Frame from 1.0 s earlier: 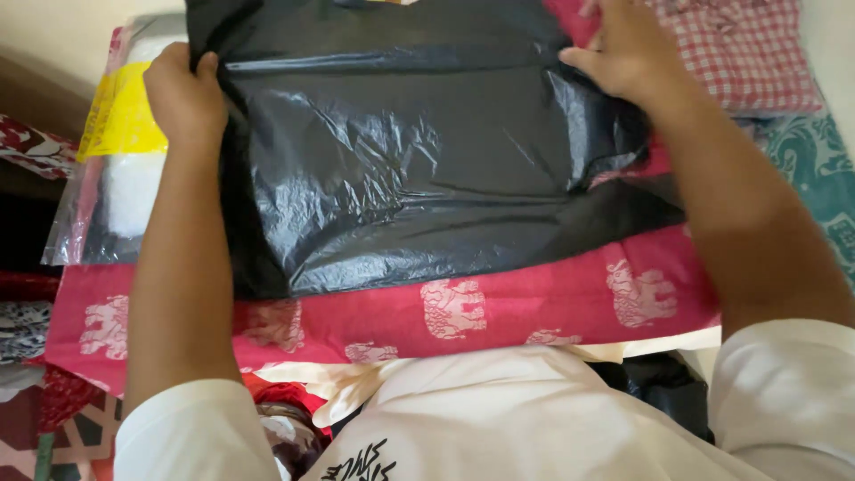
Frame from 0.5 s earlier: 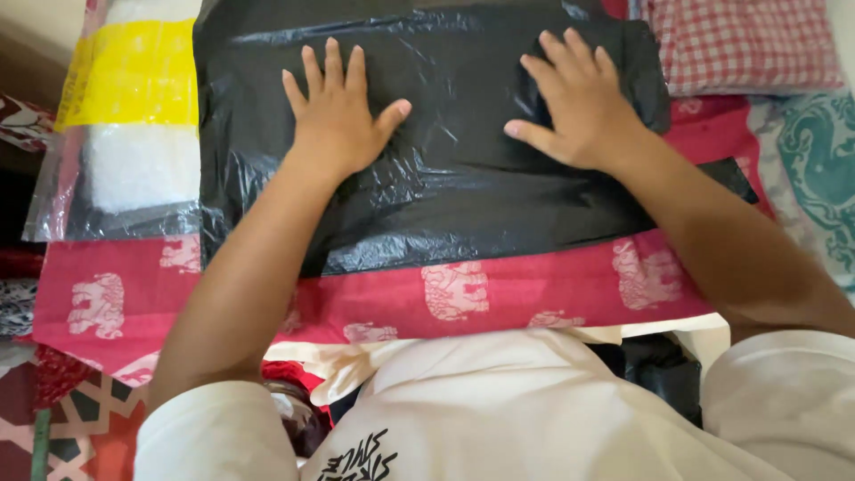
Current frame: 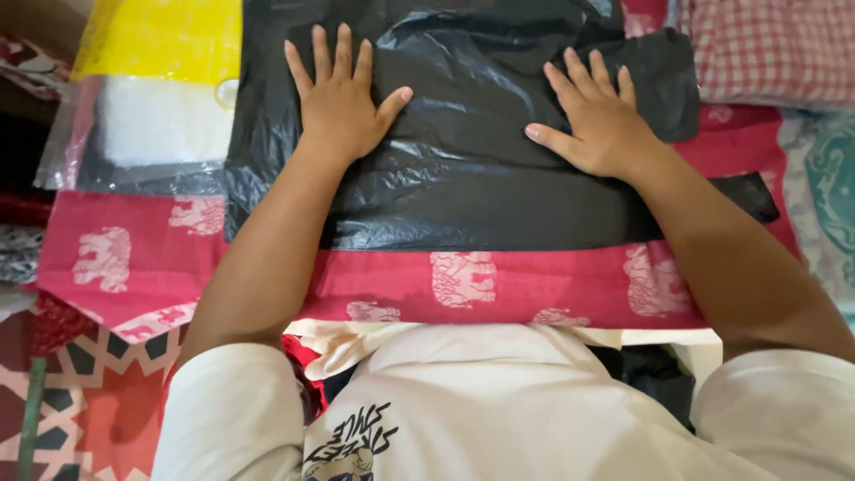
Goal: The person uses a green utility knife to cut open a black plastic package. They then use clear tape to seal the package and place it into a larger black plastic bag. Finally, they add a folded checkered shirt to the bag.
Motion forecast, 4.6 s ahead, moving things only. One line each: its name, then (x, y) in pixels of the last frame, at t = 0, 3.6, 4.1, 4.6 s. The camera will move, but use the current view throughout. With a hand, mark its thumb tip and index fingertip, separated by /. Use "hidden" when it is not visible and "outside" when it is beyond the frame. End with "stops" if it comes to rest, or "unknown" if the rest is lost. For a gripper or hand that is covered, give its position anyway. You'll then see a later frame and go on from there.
black plastic bag: (434, 114) (466, 103) (445, 123) (436, 99)
left hand: (410, 90)/(365, 39) (383, 66)/(349, 39) (285, 14)/(247, 25) outside

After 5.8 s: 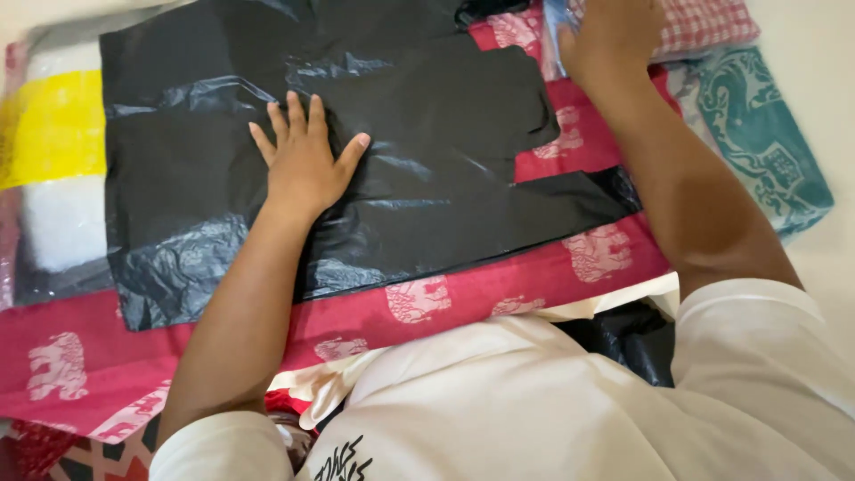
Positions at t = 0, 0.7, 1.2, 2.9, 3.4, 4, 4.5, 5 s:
black plastic bag: (327, 140) (327, 140) (327, 140) (313, 150) (312, 141) (307, 142) (302, 146) (303, 152)
red checkered shirt in clear wrap: (681, 16) (730, 40) (516, 69) hidden (620, 22) (631, 27) (591, 63) (585, 67)
left hand: (367, 135)/(314, 100) (371, 145)/(324, 104) (368, 146)/(323, 103) (436, 186)/(413, 175) (499, 111)/(455, 107) (458, 87)/(443, 110) (444, 93)/(431, 116) (454, 107)/(449, 116)
right hand: (577, 23)/(595, 2) outside/(613, 17) (576, 7)/outside unknown

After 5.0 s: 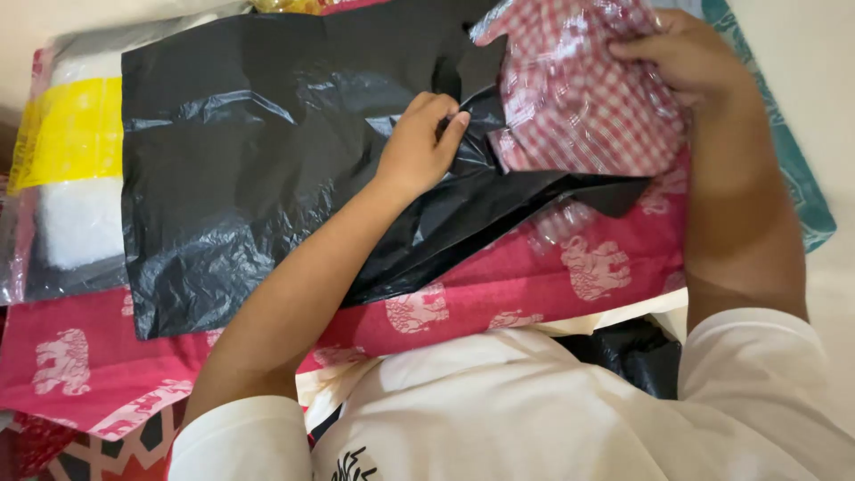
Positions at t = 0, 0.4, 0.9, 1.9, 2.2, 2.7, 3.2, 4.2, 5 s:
black plastic bag: (318, 154) (319, 154) (326, 154) (318, 148) (314, 151) (315, 151) (323, 143) (342, 149) (342, 152)
red checkered shirt in clear wrap: (588, 80) (580, 85) (564, 101) (527, 145) hidden hidden hidden hidden hidden
left hand: (463, 116)/(457, 124) (536, 210)/(535, 158) (584, 309)/(581, 231) (558, 323)/(575, 243) (556, 324)/(574, 243) (557, 321)/(575, 240) (529, 304)/(532, 221) (396, 238)/(354, 180) (399, 238)/(354, 181)
right hand: (613, 53)/(606, 26) (609, 25)/(613, 19) (584, 41)/(582, 41) (515, 112)/(511, 64) (503, 142)/(468, 135) (472, 124)/(478, 126) (507, 96)/(530, 104) (506, 91)/(498, 63) (472, 92)/(496, 95)

